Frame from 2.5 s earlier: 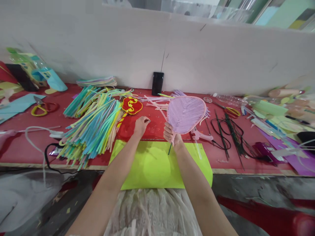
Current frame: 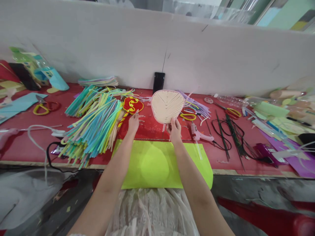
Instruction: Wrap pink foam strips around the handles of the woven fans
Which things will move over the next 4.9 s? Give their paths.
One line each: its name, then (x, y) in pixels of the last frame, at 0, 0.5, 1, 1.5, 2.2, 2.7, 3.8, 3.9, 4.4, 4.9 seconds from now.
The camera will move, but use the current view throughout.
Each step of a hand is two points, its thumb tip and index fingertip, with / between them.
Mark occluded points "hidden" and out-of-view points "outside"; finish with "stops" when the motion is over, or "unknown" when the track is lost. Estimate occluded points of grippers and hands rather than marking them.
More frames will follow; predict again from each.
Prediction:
woven fan, cream and lilac: (167, 107) (166, 107) (165, 107) (165, 107) (163, 108) (163, 109) (160, 116) stops
long pink fuzzy strip: (183, 104) (182, 104) (181, 105) (180, 105) (178, 106) (177, 107) (176, 114) stops
left hand: (138, 114)/(139, 109) (139, 116)/(140, 112) (143, 116)/(146, 116) (145, 118)/(147, 117) (146, 118)/(148, 120) (148, 114)/(153, 116) (153, 118)/(154, 118) (149, 115)/(153, 117) (155, 123)/(159, 123) (157, 125)/(159, 124)

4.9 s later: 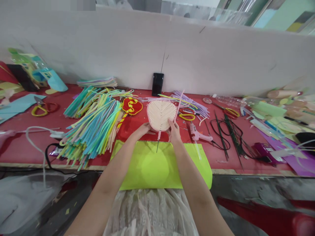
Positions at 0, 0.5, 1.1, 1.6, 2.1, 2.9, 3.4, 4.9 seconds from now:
woven fan, cream and lilac: (161, 116) (164, 114) (179, 115) (188, 119) (187, 121) (177, 122) (177, 122) (167, 115)
left hand: (156, 125)/(158, 125) (147, 115)/(148, 118) (141, 116)/(144, 117) (155, 134)/(154, 131) (154, 133)/(153, 132) (151, 128)/(151, 128) (151, 129)/(150, 129) (151, 116)/(158, 118)
right hand: (170, 119)/(168, 122) (171, 119)/(170, 122) (174, 120)/(174, 119) (172, 122)/(172, 118) (171, 123)/(170, 121) (164, 127)/(163, 126) (164, 127)/(162, 126) (175, 118)/(172, 121)

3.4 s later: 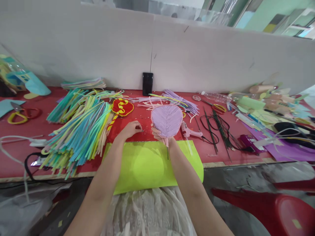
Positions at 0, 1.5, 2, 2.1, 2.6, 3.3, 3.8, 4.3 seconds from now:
woven fan, cream and lilac: (167, 121) (157, 114) (140, 110) (138, 109) (132, 106) (147, 111) (154, 107) (152, 107)
left hand: (142, 130)/(141, 130) (141, 117)/(149, 118) (139, 117)/(139, 114) (137, 116)/(137, 113) (135, 115)/(133, 110) (145, 119)/(147, 117) (152, 126)/(153, 125) (152, 126)/(152, 123)
right hand: (155, 126)/(153, 126) (165, 117)/(163, 121) (168, 117)/(157, 123) (164, 117)/(156, 124) (157, 121)/(155, 122) stops

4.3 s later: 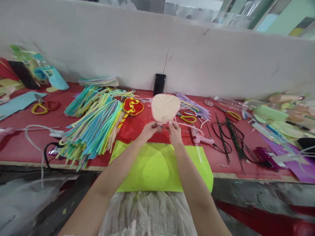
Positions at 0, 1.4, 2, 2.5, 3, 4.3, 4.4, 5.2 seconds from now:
woven fan, cream and lilac: (165, 108) (161, 107) (159, 105) (158, 104) (163, 108) (157, 103) (157, 103) (150, 106)
long pink fuzzy strip: (183, 125) (183, 126) (183, 127) (183, 128) (183, 129) (179, 125) (179, 125) (177, 123)
left hand: (163, 128)/(162, 125) (162, 124)/(160, 122) (159, 122)/(158, 123) (158, 122)/(158, 121) (159, 122)/(161, 123) (158, 121)/(155, 118) (158, 122)/(155, 119) (155, 119)/(152, 113)

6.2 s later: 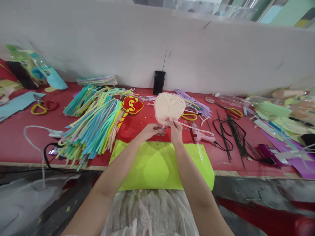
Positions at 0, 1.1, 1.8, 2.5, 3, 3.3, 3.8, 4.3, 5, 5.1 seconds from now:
woven fan, cream and lilac: (169, 109) (147, 102) (146, 104) (147, 105) (139, 102) (137, 103) (138, 107) (143, 99) (154, 92) (154, 92)
long pink fuzzy strip: (188, 127) (185, 121) (185, 120) (172, 111) (169, 109) (169, 109) (164, 110) (165, 120) (142, 113) (142, 113)
short pink fuzzy strip: hidden (175, 118) (176, 118) (175, 118) (169, 115) (169, 115) (170, 115) (169, 113) stops
left hand: (165, 130)/(165, 129) (157, 121)/(157, 119) (159, 122)/(158, 121) (160, 123)/(159, 123) (157, 119)/(156, 119) (158, 119)/(158, 120) (160, 122)/(160, 120) (159, 124)/(162, 122) (156, 123)/(160, 122) (156, 123)/(159, 122)
right hand: (171, 119)/(166, 120) (165, 121)/(162, 123) (166, 120)/(163, 123) (161, 122)/(160, 122) (158, 126)/(156, 120) (159, 125)/(158, 121) (162, 123)/(160, 123) (163, 122)/(164, 119) (168, 120)/(167, 118) (168, 120)/(167, 118)

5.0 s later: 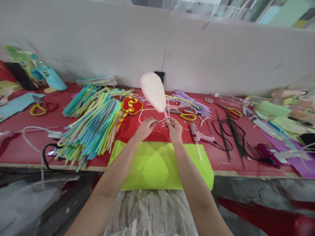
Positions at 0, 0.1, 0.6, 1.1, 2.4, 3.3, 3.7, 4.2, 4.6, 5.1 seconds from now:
woven fan, cream and lilac: (154, 92) (154, 92) (151, 94) (167, 95) (154, 92) (138, 103) (138, 103) stops
long pink fuzzy strip: (142, 113) (141, 113) (141, 115) (139, 116) (136, 126) (133, 129) stops
right hand: (168, 120)/(167, 118) (167, 120)/(167, 118) (166, 121)/(165, 119) (167, 124)/(164, 118) (168, 121)/(167, 119) (163, 123)/(162, 119) stops

